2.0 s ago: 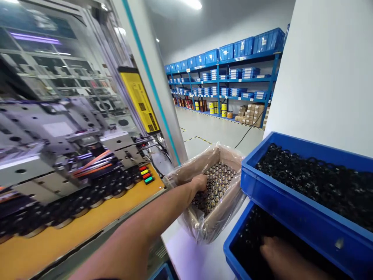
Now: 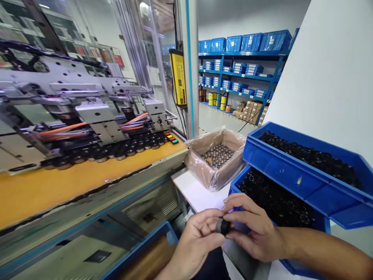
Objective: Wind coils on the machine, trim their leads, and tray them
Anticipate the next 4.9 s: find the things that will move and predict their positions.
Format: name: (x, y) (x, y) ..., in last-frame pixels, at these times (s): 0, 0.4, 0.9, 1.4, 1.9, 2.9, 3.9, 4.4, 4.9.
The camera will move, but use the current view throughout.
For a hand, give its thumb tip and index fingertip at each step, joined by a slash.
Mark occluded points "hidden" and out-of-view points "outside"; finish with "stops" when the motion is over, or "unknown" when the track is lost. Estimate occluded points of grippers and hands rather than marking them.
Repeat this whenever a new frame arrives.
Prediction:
silver metal stator core: (220, 226) (219, 232) (218, 223) (219, 227) (218, 228) (216, 231) (220, 237) (193, 225) (192, 210)
black plastic end cap: (226, 227) (225, 232) (231, 214) (225, 225) (224, 228) (221, 232) hidden hidden hidden
left hand: (225, 240)/(225, 216) (226, 242)/(223, 220) (223, 233)/(219, 214) (228, 238)/(225, 215) (227, 239)/(225, 217) (226, 243)/(223, 219) (226, 246)/(222, 224) (195, 229)/(194, 220) (201, 218)/(196, 204)
right hand: (231, 235)/(223, 221) (230, 236)/(225, 228) (233, 219)/(225, 214) (231, 230)/(226, 224) (228, 231)/(222, 222) (227, 235)/(222, 228) (230, 237)/(223, 236) (281, 142)/(279, 153) unknown

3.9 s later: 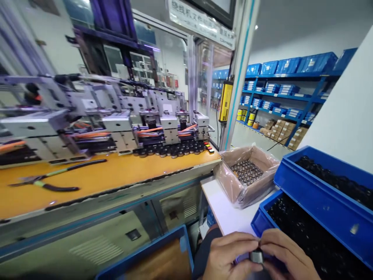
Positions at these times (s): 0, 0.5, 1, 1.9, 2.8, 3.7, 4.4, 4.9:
silver metal stator core: (256, 257) (227, 234) (228, 218) (247, 244) (249, 245) (256, 255) (248, 242) (256, 249)
black plastic end cap: hidden hidden hidden (258, 242) (257, 247) (256, 250) (247, 235) (258, 245)
left hand: (261, 271)/(261, 242) (228, 239)/(230, 229) (235, 230)/(232, 214) (252, 257)/(252, 231) (257, 264)/(254, 236) (251, 261)/(260, 247) (236, 237)/(239, 228) (249, 252)/(258, 247)
right hand: (267, 262)/(260, 257) (325, 173)/(321, 185) unknown

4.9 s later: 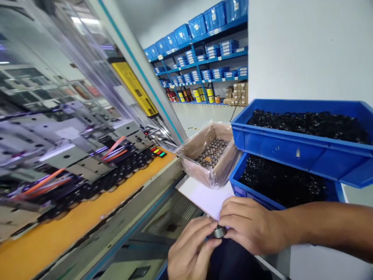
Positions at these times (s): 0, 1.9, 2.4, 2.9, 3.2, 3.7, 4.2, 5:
silver metal stator core: hidden hidden hidden hidden (204, 156) (191, 239) (208, 239) (212, 233)
black plastic end cap: hidden hidden hidden hidden hidden (211, 221) (214, 237) (213, 234)
right hand: (226, 232)/(221, 233) (259, 182)/(254, 184) (254, 179)/(256, 185) unknown

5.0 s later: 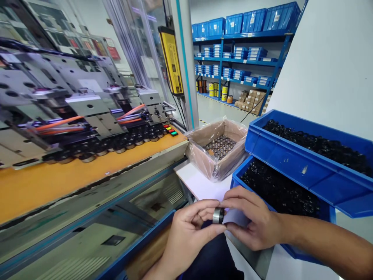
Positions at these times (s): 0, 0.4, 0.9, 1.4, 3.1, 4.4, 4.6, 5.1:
silver metal stator core: (217, 216) (216, 218) (217, 219) (221, 218) (202, 210) (220, 223) (222, 222) (223, 215)
left hand: (225, 228)/(222, 205) (226, 230)/(221, 208) (227, 234)/(221, 207) (231, 227)/(221, 208) (209, 219)/(207, 202) (229, 233)/(221, 209) (225, 228)/(226, 213) (222, 221)/(223, 202)
right hand: (229, 222)/(220, 209) (228, 219)/(220, 214) (229, 221)/(220, 217) (232, 226)/(222, 214) unknown

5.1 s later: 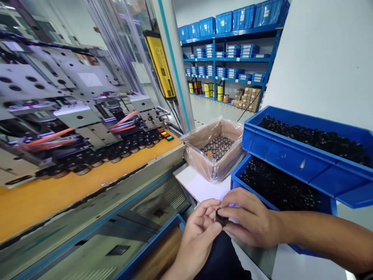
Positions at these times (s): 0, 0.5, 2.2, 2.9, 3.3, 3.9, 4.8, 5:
silver metal stator core: hidden hidden hidden hidden (218, 138) (185, 222) (206, 230) (206, 230)
black plastic end cap: hidden hidden hidden hidden hidden (225, 183) (210, 231) (210, 231)
left hand: (220, 225)/(221, 205) (219, 225)/(223, 215) (218, 148)/(217, 144) (223, 148)/(222, 147) (221, 137)/(219, 136) (192, 232)/(186, 215) (216, 241)/(211, 219) (215, 243)/(211, 218)
right hand: (228, 223)/(219, 216) (228, 223)/(222, 217) (257, 190)/(253, 191) unknown

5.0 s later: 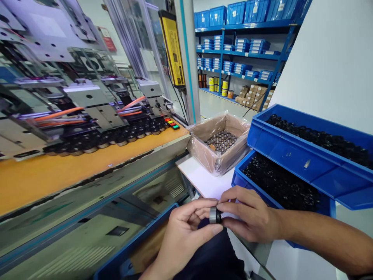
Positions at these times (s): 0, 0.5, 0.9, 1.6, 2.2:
black plastic end cap: (219, 215) (219, 216) (219, 217) (219, 218) (219, 223)
left hand: (222, 228)/(218, 205) (222, 228)/(218, 206) (222, 229)/(219, 207) (222, 230)/(218, 207) (225, 236)/(221, 210)

